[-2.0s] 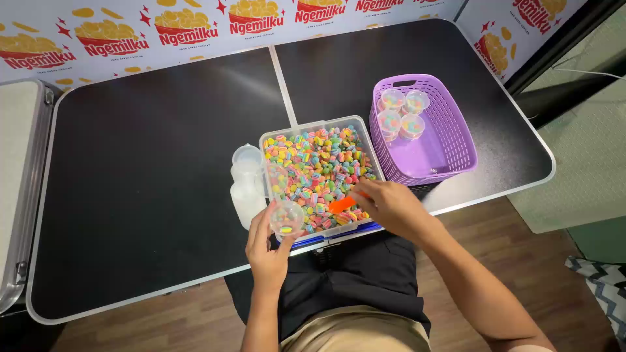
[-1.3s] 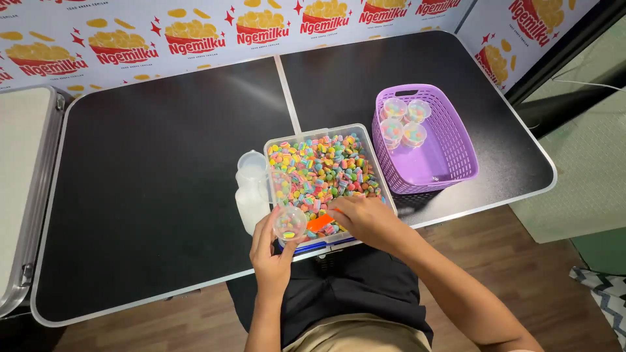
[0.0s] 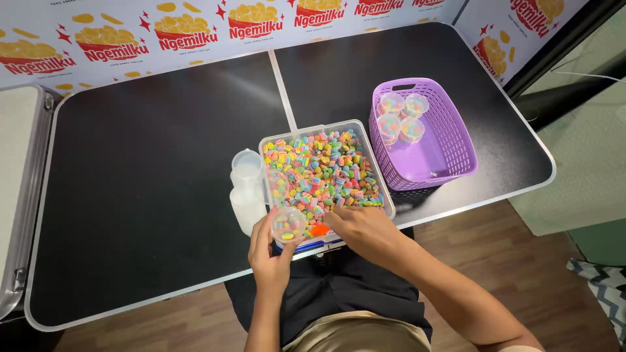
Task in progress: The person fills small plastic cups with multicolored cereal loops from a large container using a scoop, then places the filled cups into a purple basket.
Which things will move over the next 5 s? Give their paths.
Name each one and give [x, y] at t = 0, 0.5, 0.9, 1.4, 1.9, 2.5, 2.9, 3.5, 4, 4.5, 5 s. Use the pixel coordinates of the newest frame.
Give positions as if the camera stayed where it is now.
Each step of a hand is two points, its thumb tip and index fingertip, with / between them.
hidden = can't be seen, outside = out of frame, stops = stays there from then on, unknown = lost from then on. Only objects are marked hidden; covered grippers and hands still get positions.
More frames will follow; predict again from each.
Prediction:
small clear plastic cup with hinged lid: [288, 226] [289, 226] [290, 226] [291, 230] [288, 230] [285, 231] [289, 230] [290, 230] [284, 230] [275, 232] [272, 233]
orange plastic scoop: [322, 229] [317, 225] [324, 214] [320, 207] [298, 225] [297, 230] [297, 229] [307, 218] [319, 191] [302, 202] [297, 196]
left hand: [300, 236]/[277, 210] [301, 236]/[278, 212] [302, 237]/[275, 212] [303, 238]/[281, 214] [304, 237]/[283, 213] [297, 236]/[280, 213] [299, 238]/[281, 216] [303, 240]/[279, 217] [297, 242]/[271, 217] [288, 243]/[263, 220] [283, 245]/[259, 222]
right hand: [347, 223]/[338, 225] [335, 219]/[332, 223] [328, 204]/[338, 217] [331, 196]/[327, 201] [307, 219]/[307, 219] [296, 230]/[304, 234] [300, 229]/[300, 229] [312, 220]/[307, 211] [327, 187]/[324, 185] [312, 203]/[310, 196] [303, 192]/[306, 189]

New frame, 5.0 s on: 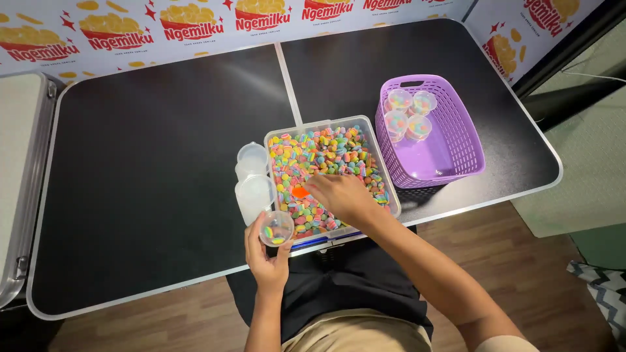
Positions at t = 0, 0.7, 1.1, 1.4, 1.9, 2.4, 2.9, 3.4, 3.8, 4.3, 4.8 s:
right hand: [308, 188]/[312, 185] [315, 186]/[324, 192] [323, 193]/[320, 188] [310, 187]/[312, 187] [307, 182]/[310, 186] [299, 186]/[303, 192] [300, 188]/[299, 186] [299, 184]/[303, 200] [300, 186]/[302, 187] [300, 192]/[299, 185] [302, 180]/[323, 196]

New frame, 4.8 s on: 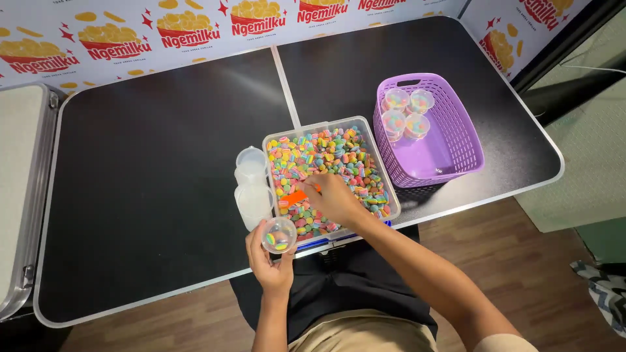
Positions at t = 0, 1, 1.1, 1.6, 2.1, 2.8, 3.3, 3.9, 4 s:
small clear plastic cup with hinged lid: [280, 236] [285, 234] [286, 234] [286, 234] [288, 233] [292, 236] stops
orange plastic scoop: [295, 198] [302, 219] [304, 221] [296, 228] [313, 204] [382, 190] [360, 205] [351, 205] [352, 204]
left hand: [290, 247]/[263, 224] [297, 245]/[272, 222] [300, 245]/[274, 223] [298, 243]/[273, 222] [300, 244]/[274, 221] [303, 248]/[278, 224] stops
right hand: [300, 183]/[321, 198] [311, 209]/[306, 205] [313, 212]/[307, 208] [336, 207]/[305, 220] [333, 199]/[321, 191] [390, 181]/[391, 183] [368, 201]/[366, 195] [358, 197]/[368, 207] [360, 196]/[369, 207]

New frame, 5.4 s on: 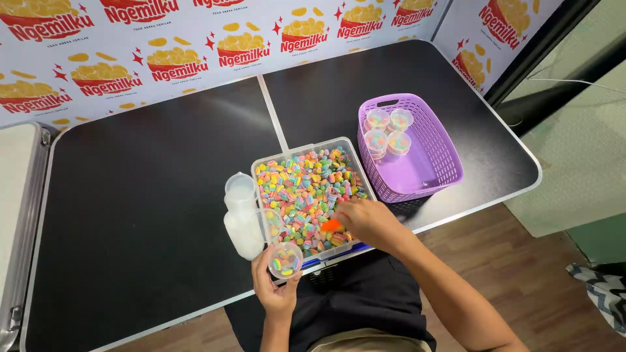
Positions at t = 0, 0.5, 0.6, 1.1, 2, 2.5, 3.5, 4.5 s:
orange plastic scoop: [333, 225] [333, 227] [333, 228] [337, 226] [288, 251] [291, 248] [292, 249] [303, 227]
right hand: [340, 214]/[350, 222] [334, 216]/[350, 224] [334, 216]/[351, 225] [338, 214]/[361, 220] [296, 248]/[307, 247] [304, 249]/[306, 241] [306, 256]/[300, 254] [328, 227]/[317, 227]

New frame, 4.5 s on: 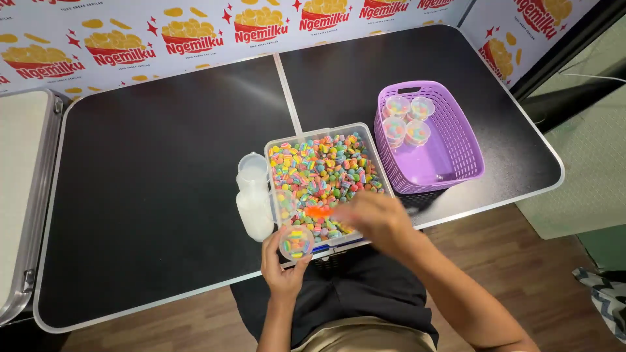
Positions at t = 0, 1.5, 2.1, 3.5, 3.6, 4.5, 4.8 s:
orange plastic scoop: [319, 211] [326, 194] [328, 196] [326, 200] [322, 204] [336, 208] [320, 228]
right hand: [344, 213]/[333, 212] [333, 191]/[339, 190] [328, 187]/[333, 188] [338, 197]/[339, 199] [344, 200]/[339, 204] [341, 197]/[346, 209] [324, 217]/[329, 229]

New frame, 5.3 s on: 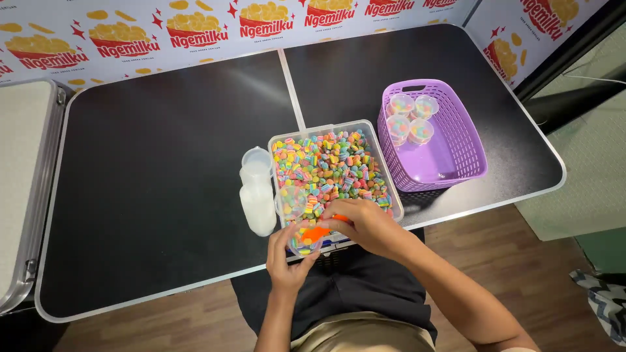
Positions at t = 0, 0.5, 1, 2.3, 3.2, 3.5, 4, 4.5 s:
orange plastic scoop: [319, 232] [312, 235] [317, 221] [331, 192] [338, 203] stops
right hand: [324, 224]/[323, 223] [326, 229]/[324, 227] [343, 211]/[331, 218] [346, 191]/[340, 187] [338, 199]/[349, 196] [340, 193]/[344, 192] [341, 192]/[357, 199] [343, 192]/[365, 199]

